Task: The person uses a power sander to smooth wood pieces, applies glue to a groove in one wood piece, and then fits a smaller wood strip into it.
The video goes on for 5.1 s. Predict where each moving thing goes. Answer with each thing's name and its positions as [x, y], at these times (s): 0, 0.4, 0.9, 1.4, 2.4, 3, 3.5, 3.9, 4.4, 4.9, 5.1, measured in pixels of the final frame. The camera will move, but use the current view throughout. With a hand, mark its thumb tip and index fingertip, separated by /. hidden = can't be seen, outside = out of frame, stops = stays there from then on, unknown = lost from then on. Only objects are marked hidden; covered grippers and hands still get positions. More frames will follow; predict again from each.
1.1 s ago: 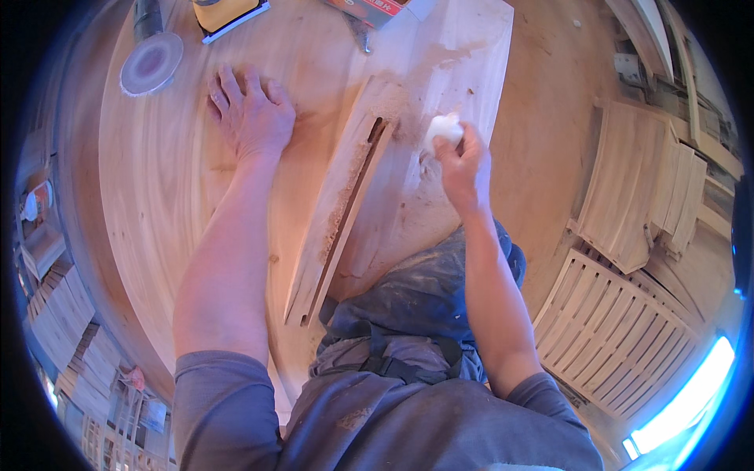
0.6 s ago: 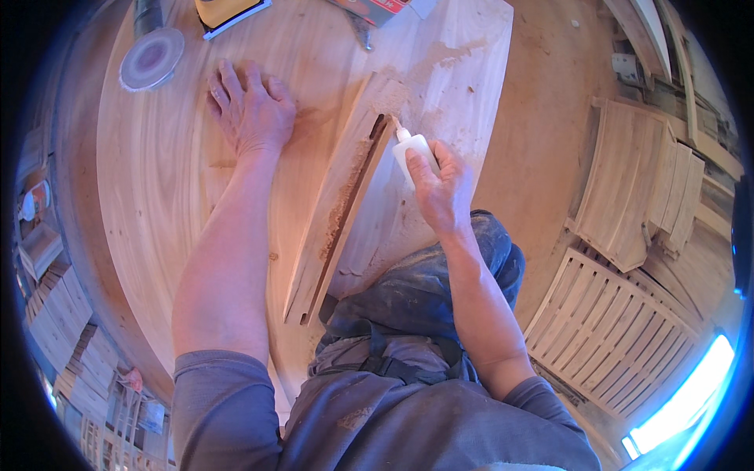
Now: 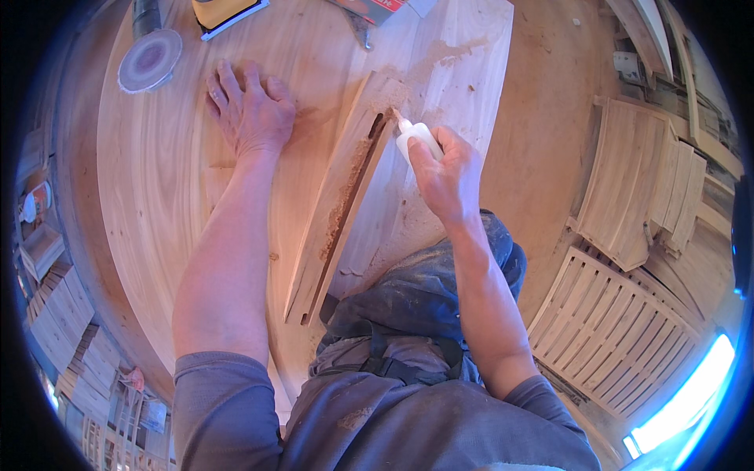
white glue bottle: [417, 142] [423, 128] [430, 126] [456, 152] [486, 167] [535, 156] outside stops
grooved wood piece: [345, 198] [345, 198] [345, 198] [345, 198] [333, 196] [349, 152] [348, 137] [367, 149] [345, 166] stops
angle grinder with sanding disc: [148, 39] [148, 39] [148, 39] [148, 39] [148, 39] [148, 39] [148, 39] [148, 39] [148, 39] [139, 84] [154, 252]
right hand: [415, 140]/[422, 150] [422, 125]/[428, 136] [429, 122]/[432, 132] [448, 157]/[455, 148] [478, 167]/[484, 159] [521, 154]/[536, 144] outside [451, 193]/[442, 179] [427, 150]/[426, 146] [418, 151]/[418, 147] [424, 148]/[420, 143]

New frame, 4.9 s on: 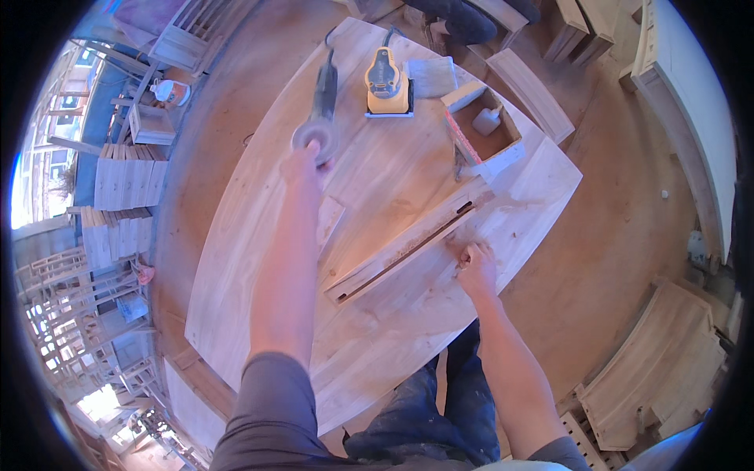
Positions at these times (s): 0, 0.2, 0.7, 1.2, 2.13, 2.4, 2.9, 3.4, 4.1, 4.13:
grooved wood piece: [409, 243] [409, 243] [409, 243] [409, 243] [307, 286] [298, 306] stops
angle grinder with sanding disc: [322, 112] [283, 214] [286, 441] [297, 408] [351, 198] [319, 285] [312, 272] [332, 306] [329, 310] [327, 314]
left hand: [313, 141]/[310, 142] [269, 249]/[273, 242] outside [263, 443]/[275, 435] [322, 334]/[293, 325] [324, 303]/[339, 274] [304, 288]/[332, 249] [349, 284]/[353, 283] [345, 291]/[350, 290] [344, 293]/[350, 292]
right hand: [465, 263]/[465, 260] [471, 263]/[470, 258] [328, 418]/[288, 414] [338, 382]/[321, 362] [409, 277]/[390, 239] [381, 310]/[370, 289] [369, 284]/[360, 270] [382, 312]/[380, 294] [372, 322]/[371, 296] [372, 324]/[370, 298]

